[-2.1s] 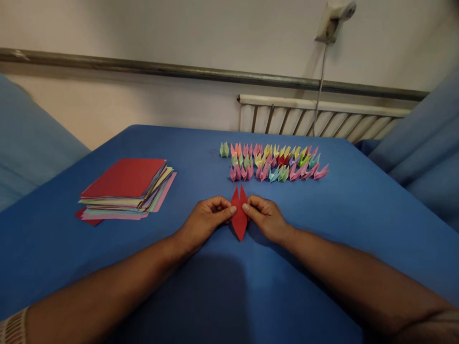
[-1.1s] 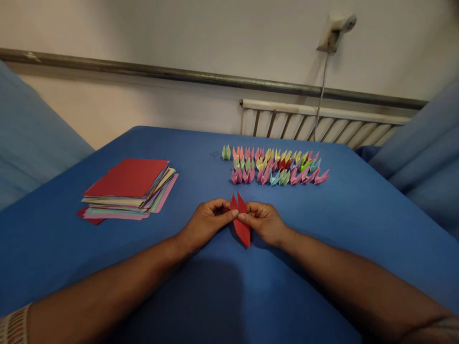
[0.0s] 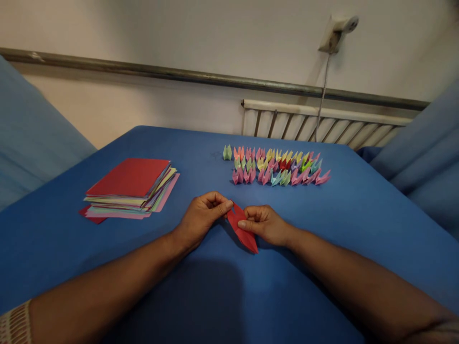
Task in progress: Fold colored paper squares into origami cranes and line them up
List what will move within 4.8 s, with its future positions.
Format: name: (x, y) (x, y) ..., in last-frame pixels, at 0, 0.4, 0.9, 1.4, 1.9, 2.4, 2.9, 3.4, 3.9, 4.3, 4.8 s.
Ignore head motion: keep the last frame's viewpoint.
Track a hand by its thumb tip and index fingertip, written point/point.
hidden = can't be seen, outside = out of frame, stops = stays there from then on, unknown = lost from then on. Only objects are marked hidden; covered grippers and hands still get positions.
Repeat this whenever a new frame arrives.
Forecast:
red origami paper crane: (241, 227) (241, 229) (242, 219) (248, 208) (247, 204) (246, 214) (245, 212) (239, 214) (239, 218) (241, 222) (243, 217)
left hand: (235, 204)/(229, 209) (237, 206)/(234, 207) (245, 214)/(238, 215) (246, 224)/(238, 231) (252, 235)/(241, 242) (239, 215)/(245, 212) (237, 213)/(244, 208) (238, 211)/(238, 209) (241, 213)/(234, 208) (239, 207)/(236, 220) (240, 212)/(232, 205)
right hand: (238, 225)/(246, 229) (236, 226)/(245, 230) (239, 214)/(247, 219) (245, 204)/(250, 212) (247, 201)/(251, 209) (244, 208)/(249, 215) (249, 203)/(250, 200) (246, 213)/(242, 209) (240, 212)/(246, 213) (243, 211)/(249, 221) (246, 203)/(249, 215)

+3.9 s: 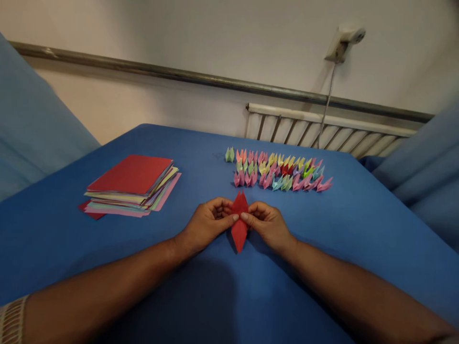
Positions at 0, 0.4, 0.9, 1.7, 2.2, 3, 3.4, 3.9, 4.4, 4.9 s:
red origami paper crane: (240, 222) (241, 226) (243, 220) (235, 211) (239, 213) (239, 220) (237, 211) (237, 211) (239, 219) (246, 218)
left hand: (241, 216)/(235, 211) (240, 210)/(236, 224) (240, 215)/(233, 208) (237, 208)/(241, 212) (240, 212)/(239, 208) (244, 218)/(241, 215) (240, 210)/(236, 209) (242, 215)/(237, 211) (240, 215)/(235, 199) (238, 220)/(247, 217)
right hand: (241, 215)/(247, 217) (244, 215)/(249, 225) (247, 206)/(249, 219) (245, 217)/(244, 212) (246, 211)/(244, 217) (241, 216)/(248, 215) (243, 218)/(248, 215) (242, 215)/(246, 219) (243, 215)/(247, 218) (248, 208)/(253, 208)

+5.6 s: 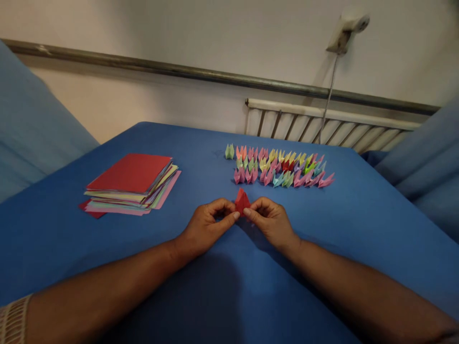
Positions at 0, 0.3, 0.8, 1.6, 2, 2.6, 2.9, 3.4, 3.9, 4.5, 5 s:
left hand: (240, 214)/(237, 219) (240, 213)/(234, 208) (243, 212)/(237, 216) (242, 215)/(238, 215) (239, 212)/(241, 211) (245, 217)/(240, 211) (245, 216)/(240, 213) (245, 218)/(235, 214) (242, 216)/(237, 213) (243, 215)/(242, 216) (242, 214)/(242, 217)
right hand: (243, 211)/(250, 215) (243, 212)/(250, 201) (243, 208)/(246, 213) (253, 205)/(246, 219) (245, 214)/(245, 217) (245, 211)/(246, 213) (248, 212)/(245, 213) (243, 216)/(241, 219) (241, 215)/(242, 216) (238, 222)/(242, 222) (239, 218)/(244, 218)

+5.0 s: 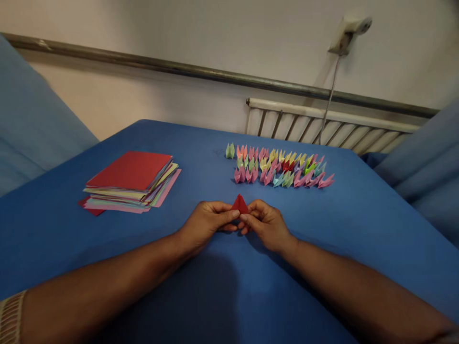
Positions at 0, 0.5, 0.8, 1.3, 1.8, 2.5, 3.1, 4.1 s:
red origami paper crane: (240, 205) (232, 204) (237, 209) (237, 212) (241, 215) (238, 213) stops
left hand: (242, 213)/(242, 216) (241, 209)/(236, 206) (242, 215)/(241, 213) (244, 217)/(245, 217) (245, 219)/(244, 222) (235, 216)/(246, 212) (237, 220)/(245, 219) (248, 218)/(242, 214)
right hand: (239, 217)/(244, 217) (244, 211)/(245, 215) (249, 211)/(246, 210) (247, 216)/(245, 216) (248, 210)/(249, 213) (250, 215)/(244, 220) (246, 220)/(240, 221) (244, 212)/(243, 214)

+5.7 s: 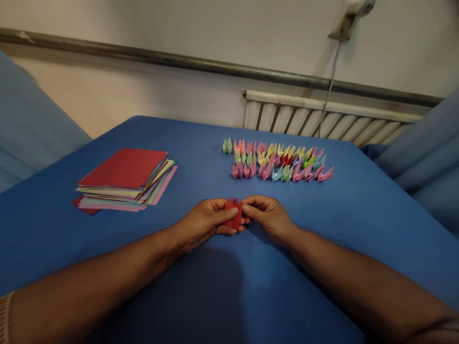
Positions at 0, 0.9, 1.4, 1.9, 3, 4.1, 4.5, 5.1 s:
red origami paper crane: (233, 213) (234, 216) (233, 214) (232, 213) (226, 207) (229, 203) stops
left hand: (243, 210)/(244, 216) (244, 216)/(242, 221) (243, 214)/(239, 220) (241, 212)/(239, 215) (239, 210)/(237, 209) (237, 202)/(234, 201) (242, 207)/(237, 207) (239, 204)/(235, 204)

